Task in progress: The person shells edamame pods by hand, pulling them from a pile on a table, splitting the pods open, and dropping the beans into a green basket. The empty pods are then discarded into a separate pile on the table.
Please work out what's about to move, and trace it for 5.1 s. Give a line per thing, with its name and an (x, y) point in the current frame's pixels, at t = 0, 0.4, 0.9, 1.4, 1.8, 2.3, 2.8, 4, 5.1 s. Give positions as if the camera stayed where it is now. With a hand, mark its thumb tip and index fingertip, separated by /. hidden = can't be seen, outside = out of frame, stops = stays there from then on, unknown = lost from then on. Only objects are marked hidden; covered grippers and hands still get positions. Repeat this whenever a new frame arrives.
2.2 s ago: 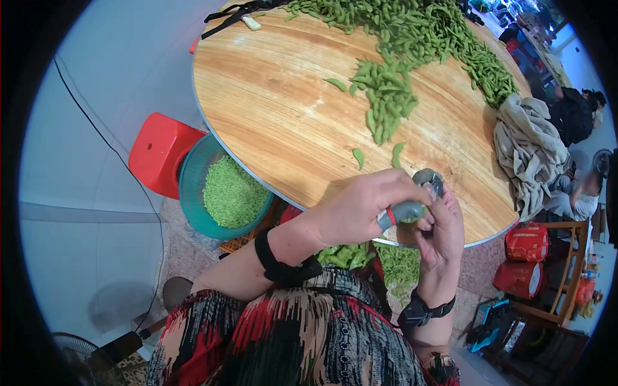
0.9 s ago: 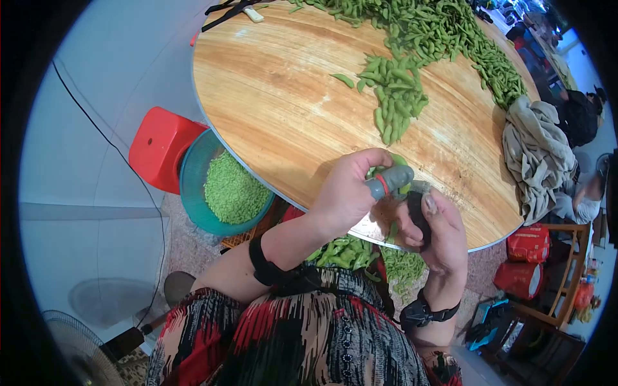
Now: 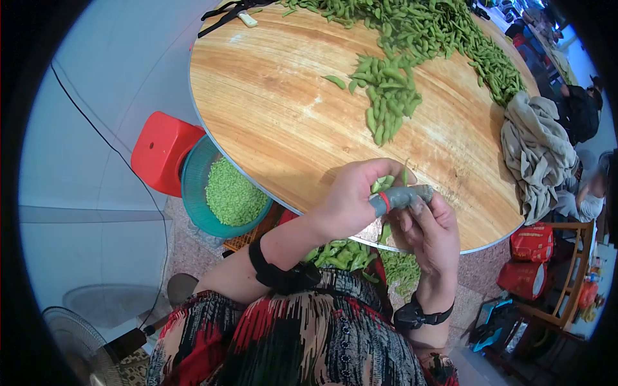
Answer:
small black shelling blade: (413, 212) (425, 205) (428, 206) (406, 213) (400, 218) (405, 195) (412, 120) (440, 202) (403, 198)
short green edamame pod: hidden hidden (393, 201) (388, 179) (392, 183) (387, 169) (383, 193) hidden hidden
left hand: (406, 195)/(407, 183) (398, 203)/(414, 174) (389, 190)/(409, 148) (387, 185)/(392, 181) (390, 193)/(389, 193) (390, 186)/(389, 177) (371, 185)/(384, 180) (423, 175)/(424, 175) (380, 170)/(387, 171)
right hand: (415, 198)/(406, 199) (428, 190)/(412, 193) (411, 201)/(408, 207) (413, 194)/(397, 202) (404, 203)/(389, 205) (401, 183)/(391, 181) (408, 116)/(417, 109) (442, 190)/(430, 194) (403, 184)/(394, 191)

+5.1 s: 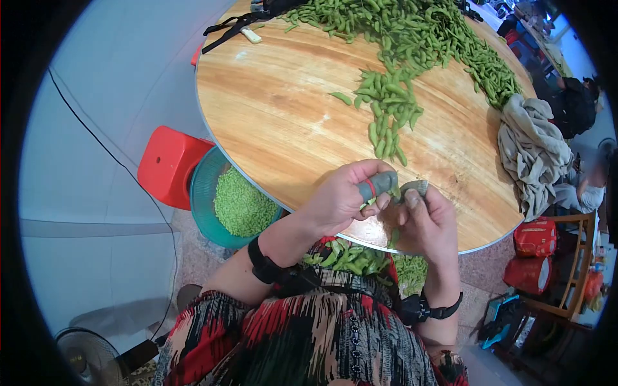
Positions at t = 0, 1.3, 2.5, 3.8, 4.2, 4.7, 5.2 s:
small black shelling blade: (409, 207) (418, 207) (416, 175) (416, 218) (412, 225) (413, 213) (419, 194)
left hand: (388, 183)/(394, 183) (406, 183)/(409, 181) (396, 193)/(405, 181) (396, 198)/(408, 189) (397, 194)/(394, 192) (407, 209)/(407, 198) (391, 196)/(403, 164)
right hand: (408, 194)/(401, 200) (420, 189)/(409, 194) (411, 181)/(406, 168) (411, 204)/(397, 204) (412, 210)/(400, 216) (407, 206)/(400, 208) (403, 190)/(407, 177)

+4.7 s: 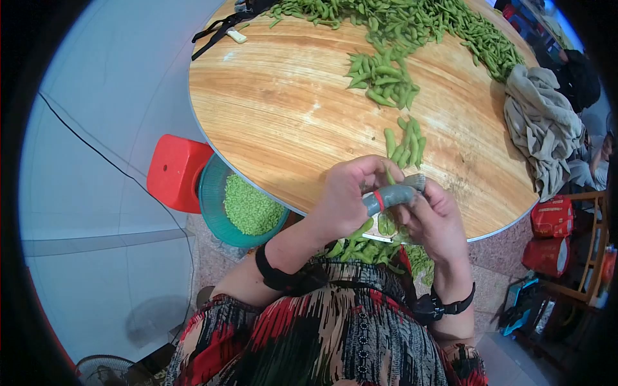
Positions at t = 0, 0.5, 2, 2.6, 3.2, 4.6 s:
small black shelling blade: (413, 200) (419, 178) (418, 215) (407, 215) stops
left hand: (403, 195)/(405, 184) (387, 182)/(397, 147) (400, 178)/(402, 176) (391, 179)/(387, 180) (403, 193)/(398, 187) (404, 180)/(393, 176)
right hand: (406, 192)/(399, 195) (400, 175)/(404, 161) (418, 196)/(404, 206) (412, 196)/(396, 208) (405, 195)/(396, 196) (410, 194)/(395, 198)

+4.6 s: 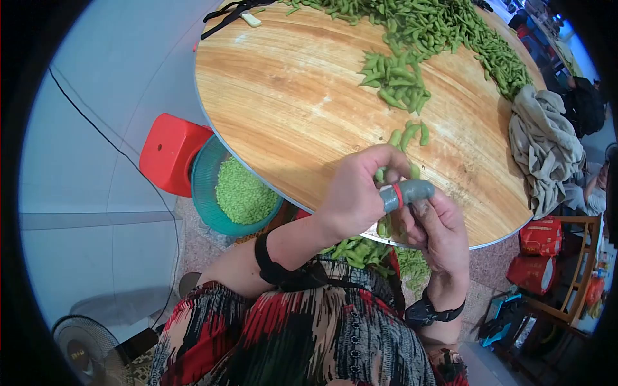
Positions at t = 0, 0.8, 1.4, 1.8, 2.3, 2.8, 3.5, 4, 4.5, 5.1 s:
small black shelling blade: (415, 214) (425, 199) (439, 170) (434, 163) (446, 176) (427, 208) (408, 180) (418, 208) (419, 229) (418, 228)
green edamame pod: hidden hidden hidden hidden hidden (383, 162) (383, 162) (409, 184) (415, 212) (411, 211)
left hand: (413, 183)/(402, 178) (414, 181)/(417, 152) (398, 151)/(414, 137) (412, 194)/(436, 163) (414, 188)/(419, 176) (407, 206)/(419, 195) (368, 164)/(378, 148) (405, 179)/(410, 172) (412, 200)/(412, 198) (410, 201)/(410, 197)
right hand: (417, 198)/(402, 200) (425, 183)/(416, 185) (423, 160)/(421, 159) (433, 169)/(431, 160) (434, 171)/(434, 163) (415, 200)/(417, 186) (397, 180)/(414, 179) (425, 189)/(407, 196) (425, 207)/(408, 214) (422, 210)/(405, 212)

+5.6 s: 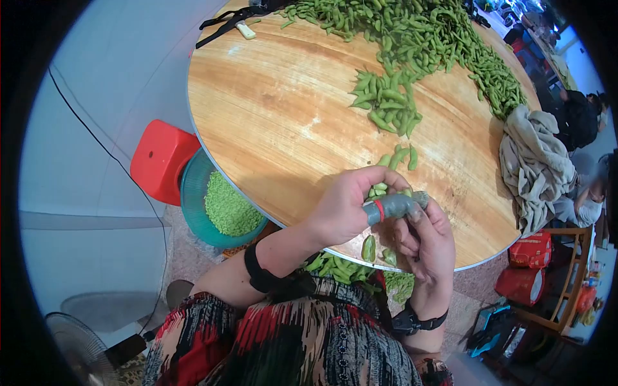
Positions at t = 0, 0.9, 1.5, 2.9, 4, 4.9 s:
small black shelling blade: (411, 222) (415, 218) hidden (386, 250) (397, 201) (433, 226)
green edamame pod: (375, 187) (375, 187) (375, 187) (375, 187) (371, 184) (417, 211)
left hand: (403, 208)/(403, 195) (396, 206)/(400, 194) (379, 208)/(383, 201) (377, 219)/(376, 218) (331, 200)/(346, 187) (353, 243)/(404, 207)
right hand: (411, 208)/(402, 207) (408, 208)/(410, 208) (383, 228)/(390, 230) (388, 238)/(375, 246) (384, 194)/(391, 193) (421, 219)/(417, 215)

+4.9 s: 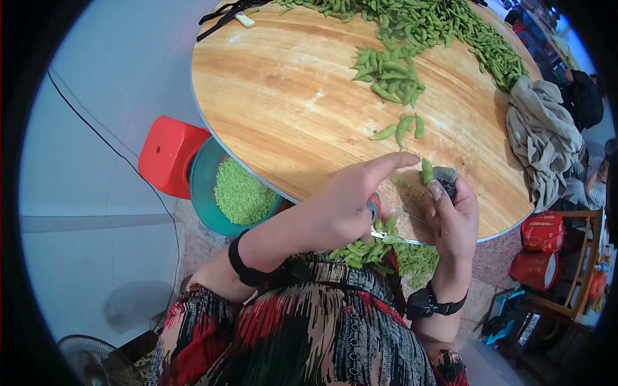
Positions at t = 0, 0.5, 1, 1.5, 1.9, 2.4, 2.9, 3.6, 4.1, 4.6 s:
small black shelling blade: (445, 190) (413, 201) (404, 204) (412, 195) (428, 180) (432, 130) (421, 184) (413, 220) (420, 202) (433, 174)
green edamame pod: (427, 172) (397, 175) (390, 180) (398, 164) (400, 185) hidden hidden hidden hidden hidden
green edamame pod: (419, 126) (419, 126) (419, 126) (419, 126) (419, 126) (419, 123) (402, 170) (401, 201) (408, 177) (404, 174)
left hand: (362, 207)/(412, 167) (398, 166)/(398, 163) (395, 185)/(400, 179) (395, 181)/(406, 163) (389, 184)/(405, 162) (358, 146)/(365, 135) (395, 154)/(400, 152) (402, 190)/(404, 192) (408, 183)/(407, 162) (397, 185)/(412, 149)
right hand: (432, 183)/(427, 180) (418, 185)/(400, 201) (405, 183)/(390, 182) (411, 176)/(400, 184) (411, 175)/(406, 175) (422, 127)/(430, 128) (410, 175)/(405, 183) (414, 198)/(396, 195) (415, 189)/(410, 191) (413, 169)/(410, 172)

